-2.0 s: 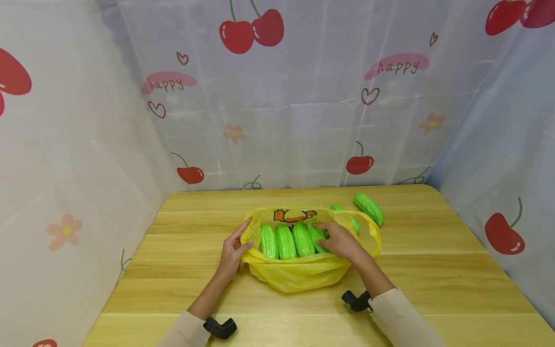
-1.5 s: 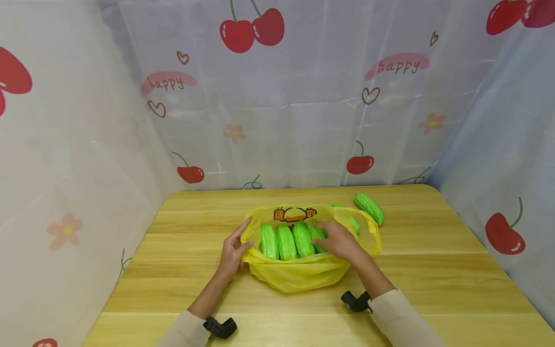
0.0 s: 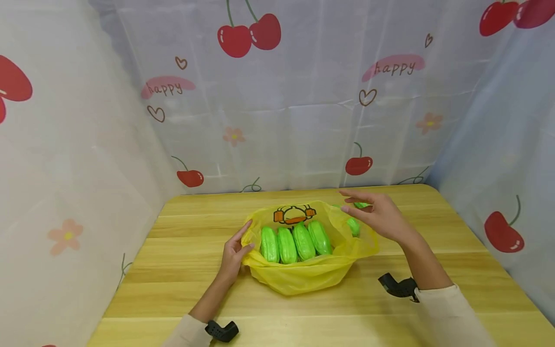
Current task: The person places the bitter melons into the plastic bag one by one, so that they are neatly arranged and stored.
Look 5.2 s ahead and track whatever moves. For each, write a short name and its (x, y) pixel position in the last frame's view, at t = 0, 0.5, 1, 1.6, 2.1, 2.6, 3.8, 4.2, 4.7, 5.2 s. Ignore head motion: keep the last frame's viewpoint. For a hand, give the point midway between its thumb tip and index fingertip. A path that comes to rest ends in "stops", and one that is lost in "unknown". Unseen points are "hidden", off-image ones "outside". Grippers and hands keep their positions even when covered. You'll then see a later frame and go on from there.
green bitter melon: (363, 205) (363, 205) (363, 205) (368, 209) (368, 210) (372, 209) (377, 207) (378, 206) (382, 203) (386, 201)
right hand: (343, 201) (361, 187) (365, 193) (368, 202) (368, 204) (372, 202) (377, 201) (380, 200) (384, 198) (388, 195)

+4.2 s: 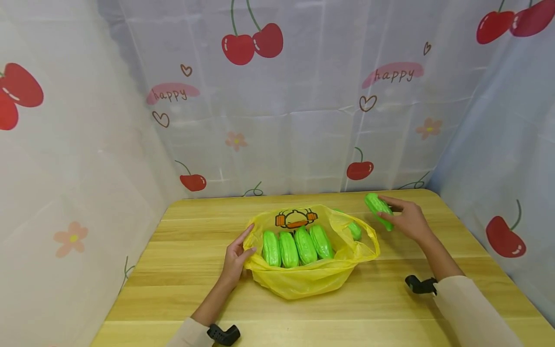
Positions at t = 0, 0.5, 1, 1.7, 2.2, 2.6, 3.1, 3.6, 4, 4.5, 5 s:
green bitter melon: (379, 209) (383, 207) (386, 204) (386, 203) (375, 206) (354, 212) (333, 224) (314, 233) (303, 234) (295, 236) (287, 237)
right hand: (381, 204) (385, 201) (389, 198) (388, 198) (377, 202) (358, 209) (335, 220) (315, 231) (302, 233) (294, 233) (286, 232)

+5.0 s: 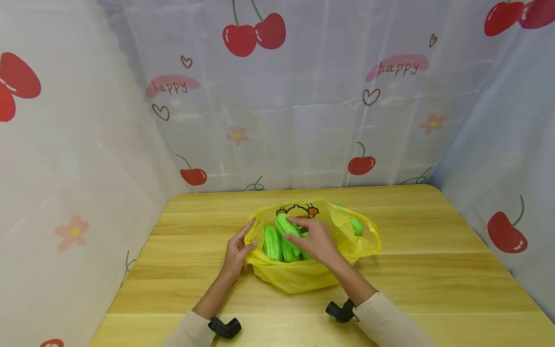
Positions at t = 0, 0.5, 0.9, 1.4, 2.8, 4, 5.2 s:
right hand: (288, 227) (284, 228) (284, 229) (284, 226) (281, 232) (291, 224) (361, 191)

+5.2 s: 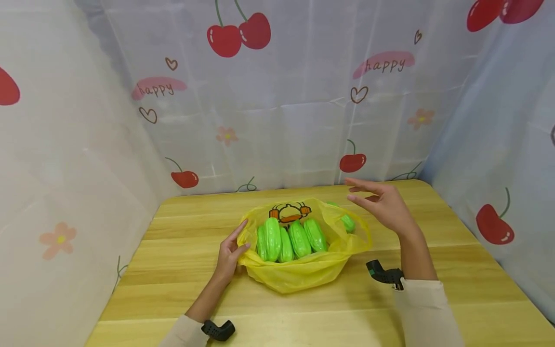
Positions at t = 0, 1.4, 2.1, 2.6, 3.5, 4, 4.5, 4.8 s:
green bitter melon: (344, 220) (344, 220) (345, 219) (346, 216) (361, 198) (365, 190) (362, 187) (357, 187)
right hand: (350, 189) (348, 209) (344, 213) (348, 210) (365, 194) (370, 186) (368, 184) (363, 184)

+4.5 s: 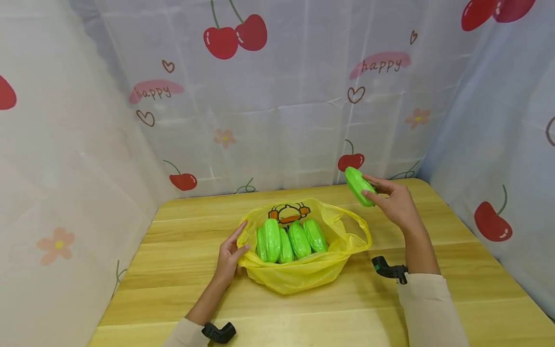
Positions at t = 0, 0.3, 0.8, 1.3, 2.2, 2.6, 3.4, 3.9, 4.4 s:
green bitter melon: (360, 187) (355, 187) (345, 188) (335, 193) (314, 209) (310, 216) (298, 228) (294, 230) (292, 232)
right hand: (366, 184) (361, 184) (350, 185) (340, 190) (319, 208) (313, 215) (299, 225) (293, 226) (291, 226)

